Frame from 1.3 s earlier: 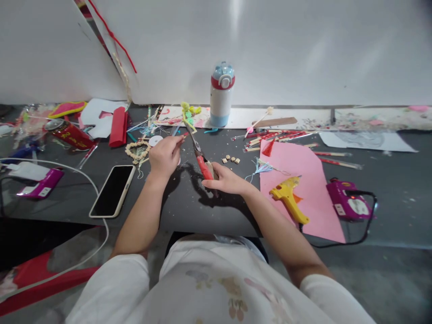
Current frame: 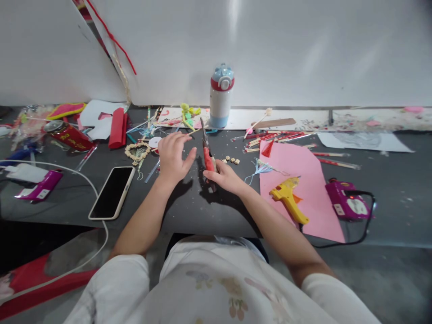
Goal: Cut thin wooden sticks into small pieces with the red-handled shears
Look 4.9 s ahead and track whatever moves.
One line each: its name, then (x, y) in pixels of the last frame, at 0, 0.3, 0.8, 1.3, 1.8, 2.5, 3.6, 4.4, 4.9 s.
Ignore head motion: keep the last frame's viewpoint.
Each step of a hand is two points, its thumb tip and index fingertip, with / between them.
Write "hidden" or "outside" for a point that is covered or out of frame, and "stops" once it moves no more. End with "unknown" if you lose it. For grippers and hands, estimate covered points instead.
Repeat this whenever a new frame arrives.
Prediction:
red-handled shears: (207, 155) (208, 152) (206, 153) (204, 155) (198, 161) (198, 162) (206, 153) (207, 155) (200, 159)
left hand: (195, 150)/(193, 140) (211, 163)/(214, 158) (212, 165)/(214, 153) (187, 146)/(185, 139) (178, 144)/(181, 140) (176, 146)/(180, 141) (213, 163)/(213, 159) (196, 151)/(193, 139) (181, 145)/(184, 140)
right hand: (204, 172)/(210, 171) (204, 171)/(207, 170) (203, 174)/(206, 171) (203, 178)/(211, 172) (202, 188)/(212, 176) (202, 190)/(213, 177) (203, 173)/(206, 172) (204, 173)/(210, 171) (201, 184)/(211, 177)

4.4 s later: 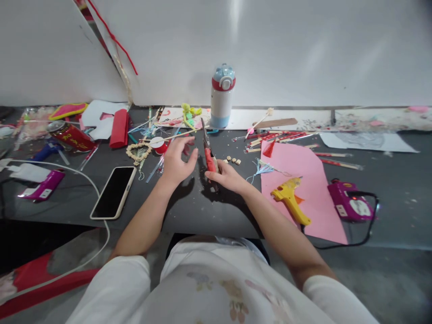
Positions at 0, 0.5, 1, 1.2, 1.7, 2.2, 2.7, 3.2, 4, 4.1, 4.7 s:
red-handled shears: (209, 155) (201, 160) (200, 162) (200, 162) (203, 159) (207, 153) (205, 154) (208, 153) (201, 162) stops
left hand: (197, 151)/(195, 139) (182, 145)/(185, 140) (180, 144)/(183, 141) (180, 144)/(183, 142) (184, 145)/(183, 136) (215, 165)/(216, 157) (214, 166)/(213, 159) (214, 160)/(212, 157) (181, 144)/(182, 142) stops
right hand: (205, 174)/(211, 171) (203, 184)/(212, 178) (202, 189)/(213, 178) (201, 189)/(213, 179) (202, 180)/(211, 177) (204, 174)/(207, 172) (204, 175)/(206, 170) (205, 171)/(207, 171) (203, 185)/(214, 178) stops

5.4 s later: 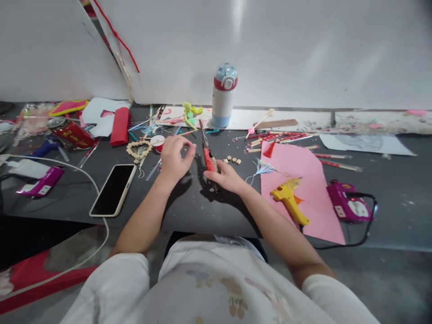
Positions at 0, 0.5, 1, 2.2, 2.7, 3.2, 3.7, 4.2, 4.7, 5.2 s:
red-handled shears: (207, 154) (206, 153) (205, 153) (202, 160) (200, 161) (199, 161) (207, 155) (208, 153) (208, 152) (202, 159)
left hand: (196, 146)/(192, 144) (217, 164)/(216, 157) (216, 163)/(215, 158) (180, 144)/(185, 139) (180, 143)/(183, 139) (180, 142)/(184, 140) (192, 145)/(189, 133) (216, 161)/(219, 163) (214, 160)/(215, 162) (186, 143)/(188, 136)
right hand: (204, 173)/(212, 172) (204, 175)/(205, 167) (203, 175)/(205, 168) (204, 184)/(211, 177) (202, 187)/(213, 176) (201, 185)/(212, 177) (204, 172)/(210, 174) (205, 171)/(207, 171) (205, 170)/(208, 170) (203, 181)/(210, 177)

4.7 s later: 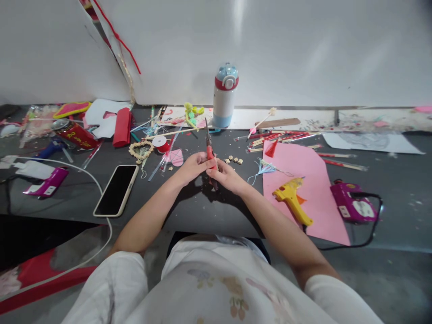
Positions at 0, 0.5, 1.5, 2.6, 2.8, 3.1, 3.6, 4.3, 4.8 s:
red-handled shears: (209, 152) (203, 159) (200, 162) (205, 154) (205, 154) (209, 155) (201, 160) stops
thin wooden stick: (184, 131) (185, 138) (183, 141) (183, 136) (183, 136) (186, 133) (183, 139) stops
left hand: (216, 160)/(216, 162) (187, 143)/(189, 136) (181, 145)/(184, 150) (214, 157)/(213, 160) (215, 157)/(214, 157) (201, 148)/(200, 143) (183, 143)/(185, 137) (180, 143)/(184, 141) (183, 143)/(185, 139)
right hand: (207, 170)/(210, 170) (204, 181)/(211, 177) (202, 188)/(213, 178) (205, 173)/(209, 174) (204, 173)/(209, 174) (207, 172)/(212, 171) (203, 184)/(212, 175) (202, 187)/(212, 175) (202, 184)/(212, 178)

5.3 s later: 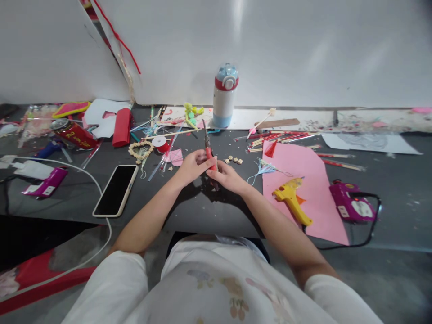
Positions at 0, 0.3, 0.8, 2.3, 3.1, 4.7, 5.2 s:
red-handled shears: (209, 153) (208, 153) (207, 156) (202, 162) (209, 155) (208, 155) (203, 161)
left hand: (216, 159)/(213, 158) (218, 162)/(213, 160) (196, 145)/(193, 140) (186, 143)/(187, 150) (196, 145)/(194, 145) (190, 143)/(192, 138) (187, 144)/(188, 141)

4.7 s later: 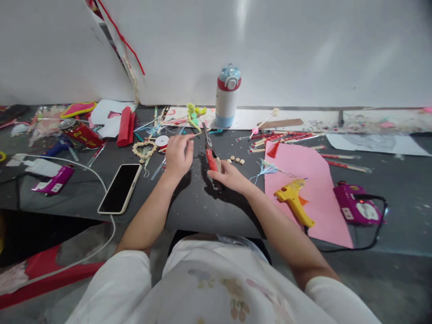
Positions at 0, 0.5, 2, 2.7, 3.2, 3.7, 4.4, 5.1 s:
thin wooden stick: (190, 138) (186, 141) (190, 135) (186, 136) (187, 136) (189, 143) (188, 145) (201, 151)
left hand: (192, 143)/(194, 137) (189, 143)/(190, 141) (195, 144)/(193, 140) (216, 160)/(215, 162) (207, 150)/(204, 146) (191, 143)/(191, 144) (190, 144)/(191, 147) (213, 153)/(210, 154)
right hand: (207, 172)/(216, 172) (205, 181)/(214, 177) (208, 170)/(215, 172) (207, 172)/(211, 175) (208, 170)/(213, 174) (211, 174)/(216, 182) (214, 167)/(218, 173) (210, 169)/(216, 172)

